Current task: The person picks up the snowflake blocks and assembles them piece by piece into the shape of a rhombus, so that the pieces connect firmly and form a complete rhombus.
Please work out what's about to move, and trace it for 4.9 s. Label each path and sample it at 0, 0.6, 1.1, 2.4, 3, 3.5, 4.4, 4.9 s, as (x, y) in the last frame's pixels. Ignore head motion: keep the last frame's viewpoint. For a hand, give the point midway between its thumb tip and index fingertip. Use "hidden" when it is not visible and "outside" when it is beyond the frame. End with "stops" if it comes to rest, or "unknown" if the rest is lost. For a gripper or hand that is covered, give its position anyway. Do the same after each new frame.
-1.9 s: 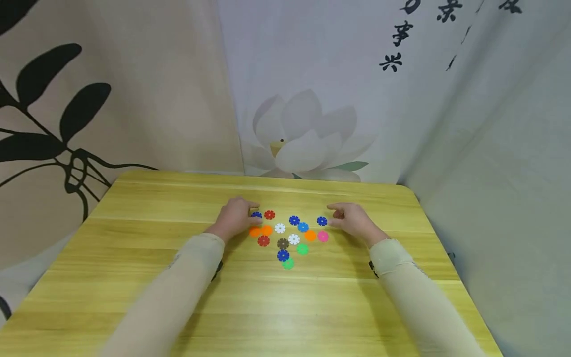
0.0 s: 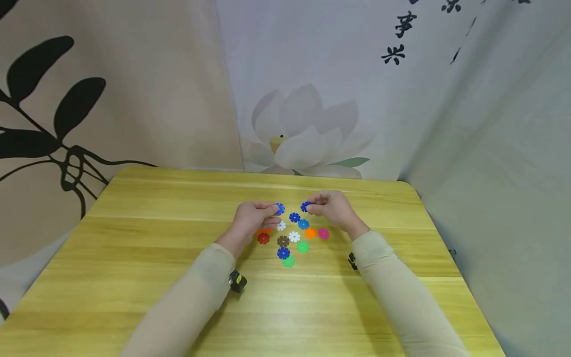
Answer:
dark blue snowflake block: (305, 206) (293, 206) (291, 205) (291, 205) (292, 203) (292, 205) (296, 199) (295, 199)
left hand: (272, 208) (276, 204) (278, 202) (281, 203) stops
right hand: (302, 207) (291, 206) (287, 205) (288, 206) (289, 203) stops

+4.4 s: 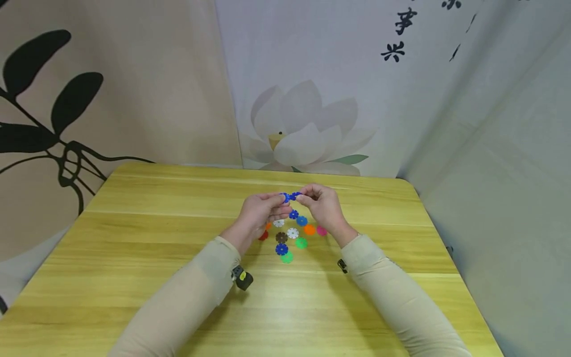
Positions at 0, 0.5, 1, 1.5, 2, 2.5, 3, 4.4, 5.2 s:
dark blue snowflake block: (285, 198) (285, 198) (284, 203) (273, 214) (269, 213) (271, 213) (272, 213) (267, 217) (264, 217)
dark blue snowflake block: (294, 196) (293, 196) (292, 199) (279, 207) (275, 208) (279, 207) (280, 207) (273, 212) (270, 211)
light blue snowflake block: (302, 220) (302, 220) (302, 220) (302, 220) (304, 221) (289, 207) (288, 206) (280, 208) (277, 206)
dark blue snowflake block: (294, 214) (294, 214) (294, 214) (294, 214) (294, 214) (294, 214) (294, 214) (294, 214) (296, 201)
right hand: (292, 197) (289, 198) (289, 200) (292, 205) (298, 222) (285, 203) (284, 202) (292, 202) (292, 201)

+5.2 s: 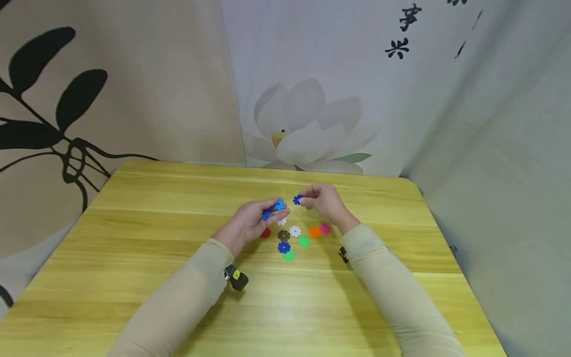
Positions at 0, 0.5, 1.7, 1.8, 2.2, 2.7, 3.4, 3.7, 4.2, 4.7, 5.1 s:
dark blue snowflake block: (298, 199) (291, 199) (284, 203) stops
pink snowflake block: (325, 228) (325, 228) (325, 228) (325, 228) (325, 228) (323, 229) (298, 197) (294, 196) (290, 199) (289, 201) (294, 196)
right hand: (294, 200) (288, 197) (280, 201) (280, 201) (293, 196) (315, 227) (295, 195) (291, 194) (287, 197) (286, 198) (290, 194)

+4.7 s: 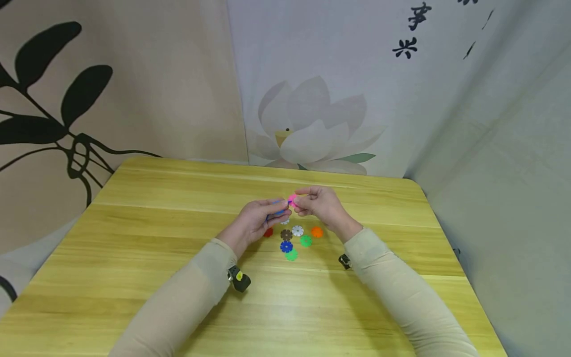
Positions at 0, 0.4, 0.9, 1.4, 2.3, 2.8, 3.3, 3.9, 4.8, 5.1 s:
pink snowflake block: (293, 200) (298, 196) (292, 197) (292, 199) (289, 191) (288, 194) (291, 195) (289, 192) (289, 189) (288, 196)
orange snowflake block: (318, 232) (318, 232) (318, 232) (318, 232) (316, 230) (317, 231) (318, 231) (320, 230) (302, 189) (297, 194)
left hand: (282, 202) (281, 201) (281, 201) (279, 197) (274, 190) (273, 194) (275, 195) (277, 197) stops
right hand: (290, 197) (293, 194) (288, 196) (290, 196) (312, 231) (312, 232) (313, 232) (314, 231) (298, 189) (294, 195)

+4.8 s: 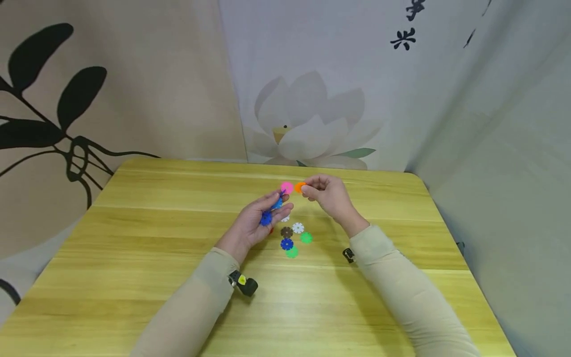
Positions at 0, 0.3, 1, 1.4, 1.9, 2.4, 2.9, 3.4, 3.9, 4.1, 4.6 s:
dark blue snowflake block: (266, 219) (268, 226) (264, 231) (264, 230) (267, 236) (265, 237) (265, 239) (267, 240) stops
dark blue snowflake block: (271, 210) (272, 218) (268, 222) (267, 221) (270, 227) (266, 228) (267, 230) (268, 230) stops
light blue snowflake block: (277, 203) (276, 209) (273, 215) (271, 214) (272, 218) (268, 219) (268, 221) stops
dark blue snowflake block: (282, 194) (282, 201) (278, 206) (276, 206) (276, 209) (270, 209) (270, 213) stops
pink snowflake block: (286, 187) (286, 194) (283, 201) (281, 201) (281, 204) (275, 204) (275, 208) stops
orange snowflake block: (301, 187) (295, 192) (290, 199) (289, 199) (288, 199) (280, 199) (282, 201) stops
white snowflake block: (298, 228) (298, 228) (298, 228) (298, 228) (298, 228) (297, 228) (300, 205) (292, 196) (289, 199) stops
right hand: (297, 187) (293, 193) (288, 200) (287, 199) (285, 197) (288, 227) (295, 203) (290, 192) (286, 196) stops

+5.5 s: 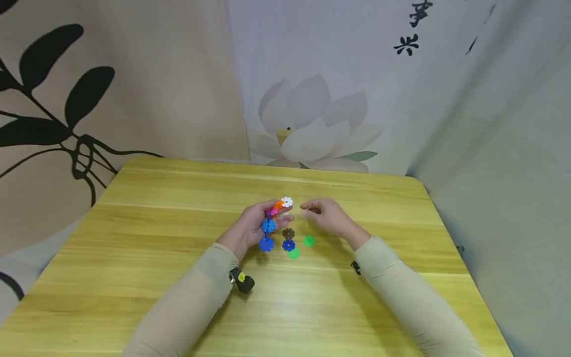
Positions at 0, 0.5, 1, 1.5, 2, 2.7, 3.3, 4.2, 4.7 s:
dark blue snowflake block: (266, 244) (267, 244) (269, 247) (268, 247) (268, 249) (267, 248) (267, 245) (276, 250) (273, 254)
green snowflake block: (309, 241) (311, 240) (304, 199) (302, 199) (300, 202) (298, 198) (286, 190) (291, 194) (293, 195)
brown snowflake block: (288, 233) (288, 233) (288, 233) (288, 233) (288, 233) (288, 233) (287, 233) (298, 188) (298, 188)
right hand: (294, 212) (304, 242) (300, 197) (298, 198) (296, 200) (294, 195) (280, 235) (294, 185) (294, 185)

